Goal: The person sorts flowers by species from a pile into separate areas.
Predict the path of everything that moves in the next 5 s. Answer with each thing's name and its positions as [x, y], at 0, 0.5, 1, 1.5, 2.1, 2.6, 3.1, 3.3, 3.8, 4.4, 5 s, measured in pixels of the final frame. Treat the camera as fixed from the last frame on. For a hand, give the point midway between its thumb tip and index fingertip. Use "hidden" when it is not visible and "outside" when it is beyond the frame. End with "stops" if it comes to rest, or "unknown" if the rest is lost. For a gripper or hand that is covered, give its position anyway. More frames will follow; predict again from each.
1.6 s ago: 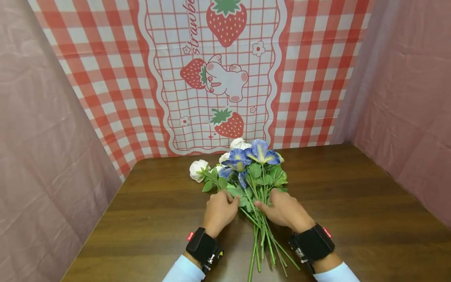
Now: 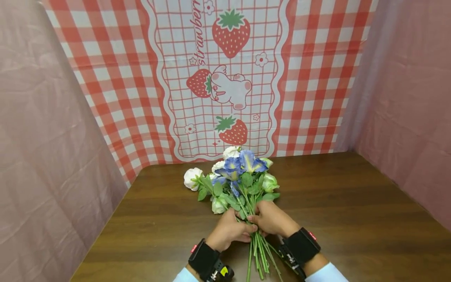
bunch of artificial flowers: [243, 196] [233, 196] [223, 195] [212, 194] [213, 195] [212, 195] [206, 194] [202, 194] [192, 194] [178, 195] [176, 196]
white rose with leafy stem: [204, 186] [196, 186] [186, 185] [179, 182] [176, 185] [175, 187] [169, 185] [166, 186] [155, 188] [140, 192] [139, 191]
blue iris with thin stem: [252, 175] [243, 175] [233, 175] [221, 174] [222, 174] [224, 174] [218, 173] [214, 173] [204, 173] [192, 175] [191, 176]
left hand: [253, 221] [242, 221] [230, 220] [223, 220] [221, 222] [217, 221] [205, 218] [201, 219] [191, 220] [177, 221] [174, 221]
right hand: [256, 220] [244, 219] [231, 218] [220, 218] [237, 201] [254, 193] [259, 193] stops

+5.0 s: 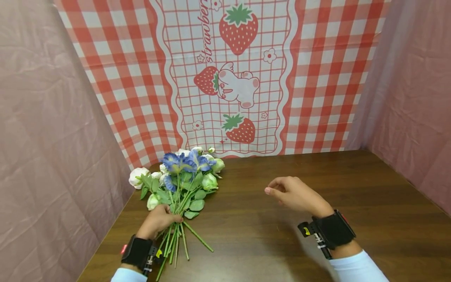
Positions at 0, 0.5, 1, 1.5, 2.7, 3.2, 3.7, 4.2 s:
white rose with leafy stem: [147, 187] [145, 187] [148, 188] [146, 190] [170, 135] [226, 132] [253, 138] [257, 142]
left hand: [181, 218] [177, 207] [161, 213] [153, 210] [177, 162] [231, 162] [257, 171] [264, 180]
right hand: [269, 191] [270, 191] [270, 191] [272, 191] [261, 184] [254, 175] [257, 160] [258, 162]

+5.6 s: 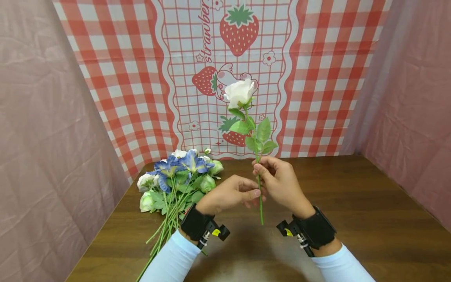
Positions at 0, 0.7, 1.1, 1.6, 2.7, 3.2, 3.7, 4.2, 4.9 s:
white rose with leafy stem: [256, 144] [254, 141] [254, 140] [253, 141] [262, 129] [278, 125] [284, 131] [287, 145] [303, 169]
left hand: [268, 195] [263, 193] [261, 193] [260, 192] [255, 181] [232, 168] [206, 160] [194, 163] [193, 178]
right hand: [258, 166] [256, 165] [255, 165] [254, 165] [264, 162] [282, 154] [290, 157] [294, 167] [310, 188]

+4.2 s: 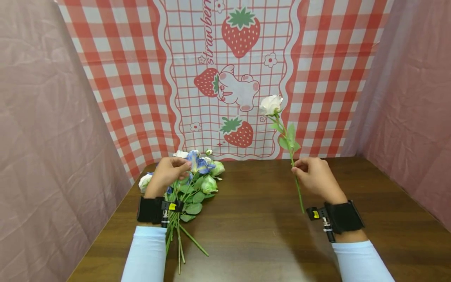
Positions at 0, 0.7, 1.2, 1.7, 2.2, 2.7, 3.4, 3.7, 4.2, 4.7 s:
white rose with leafy stem: [288, 146] [303, 169] [313, 175] [319, 178] [325, 180] [320, 180] [321, 180] [322, 181] [323, 184] [323, 184]
blue iris with thin stem: [194, 174] [194, 174] [194, 174] [194, 174] [194, 174] [194, 174] [194, 174] [194, 174] [194, 172] [192, 164]
left hand: [196, 164] [194, 179] [193, 183] [193, 188] [192, 189] [193, 189] [190, 190] [191, 191] [187, 188] [185, 181]
right hand: [295, 168] [312, 189] [320, 194] unknown

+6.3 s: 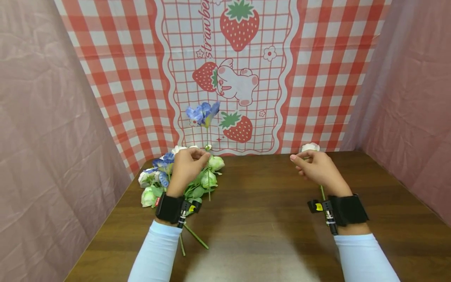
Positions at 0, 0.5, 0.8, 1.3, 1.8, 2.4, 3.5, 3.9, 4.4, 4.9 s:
blue iris with thin stem: [208, 137] [219, 137] [225, 140] [236, 144] [242, 144] [246, 143] [245, 143] [245, 143] [245, 143] [242, 140]
left hand: [214, 155] [226, 157] [233, 159] [244, 163] [251, 164] [255, 166] [255, 168] [255, 168] [254, 169] [253, 165]
right hand: [296, 158] [282, 158] [272, 162] [256, 172] [250, 179] [253, 178] [253, 177] stops

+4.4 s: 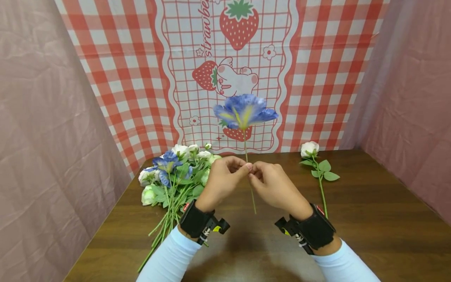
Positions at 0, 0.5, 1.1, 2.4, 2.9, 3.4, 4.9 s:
blue iris with thin stem: [245, 141] [241, 138] [240, 136] [294, 110] [321, 108] [340, 115] [362, 166]
left hand: [254, 167] [252, 164] [253, 160] [196, 151] [180, 167] [174, 181] [177, 187]
right hand: [253, 175] [250, 173] [252, 171] [296, 146] [319, 143] [341, 145] [370, 184]

